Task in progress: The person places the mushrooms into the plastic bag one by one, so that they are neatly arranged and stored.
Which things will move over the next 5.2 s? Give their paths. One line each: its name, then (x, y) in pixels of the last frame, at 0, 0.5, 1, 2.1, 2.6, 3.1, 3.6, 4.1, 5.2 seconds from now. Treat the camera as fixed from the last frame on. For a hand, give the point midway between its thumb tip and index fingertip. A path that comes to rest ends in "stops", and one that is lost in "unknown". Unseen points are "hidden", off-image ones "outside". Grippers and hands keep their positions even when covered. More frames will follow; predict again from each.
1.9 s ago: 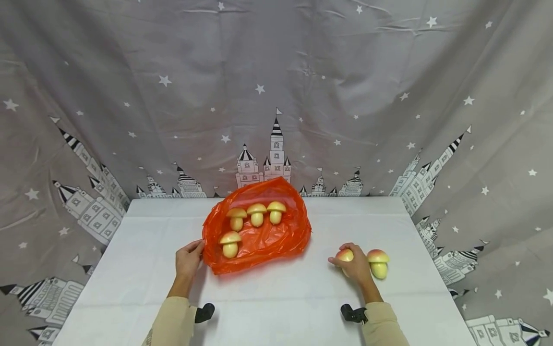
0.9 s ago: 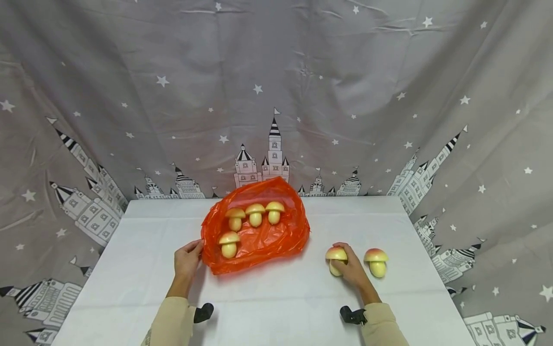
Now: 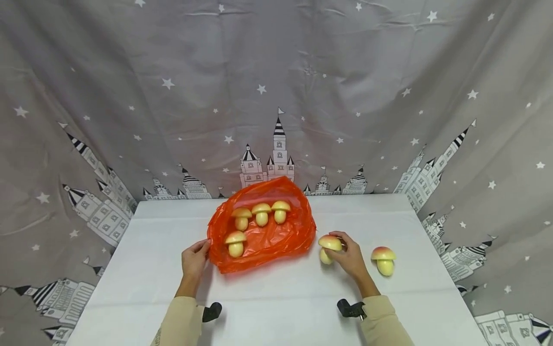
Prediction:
yellow toy mushroom with reddish cap: (329, 248) (320, 242) (309, 241) (287, 233) (277, 230) (270, 229) (265, 230) (259, 232) (255, 237)
right hand: (317, 241) (310, 236) (301, 234) (279, 226) (267, 224) (260, 221) (255, 223) (249, 226) (246, 231)

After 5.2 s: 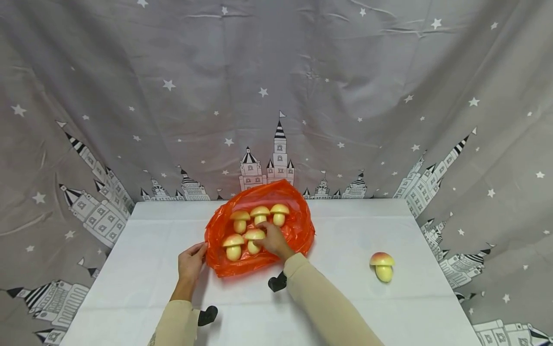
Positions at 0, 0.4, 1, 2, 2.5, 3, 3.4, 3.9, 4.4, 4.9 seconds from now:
right hand: (245, 233) (243, 234) (250, 228) (286, 221) (310, 221) (331, 224) (347, 229) (364, 239) (367, 251) (366, 256)

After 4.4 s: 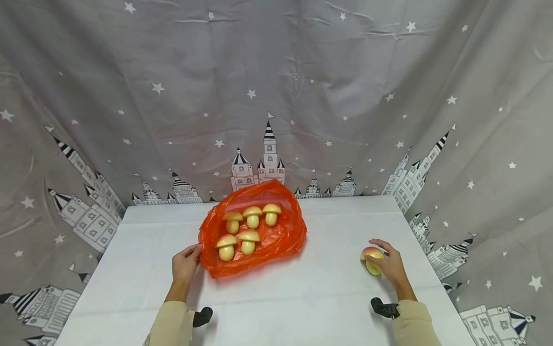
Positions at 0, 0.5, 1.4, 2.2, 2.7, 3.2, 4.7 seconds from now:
yellow toy mushroom with reddish cap: (372, 259) (371, 259) (347, 249) (316, 236) (304, 230) (295, 225) (266, 231)
right hand: (357, 247) (356, 252) (336, 242) (307, 231) (297, 224) (287, 220) (258, 225)

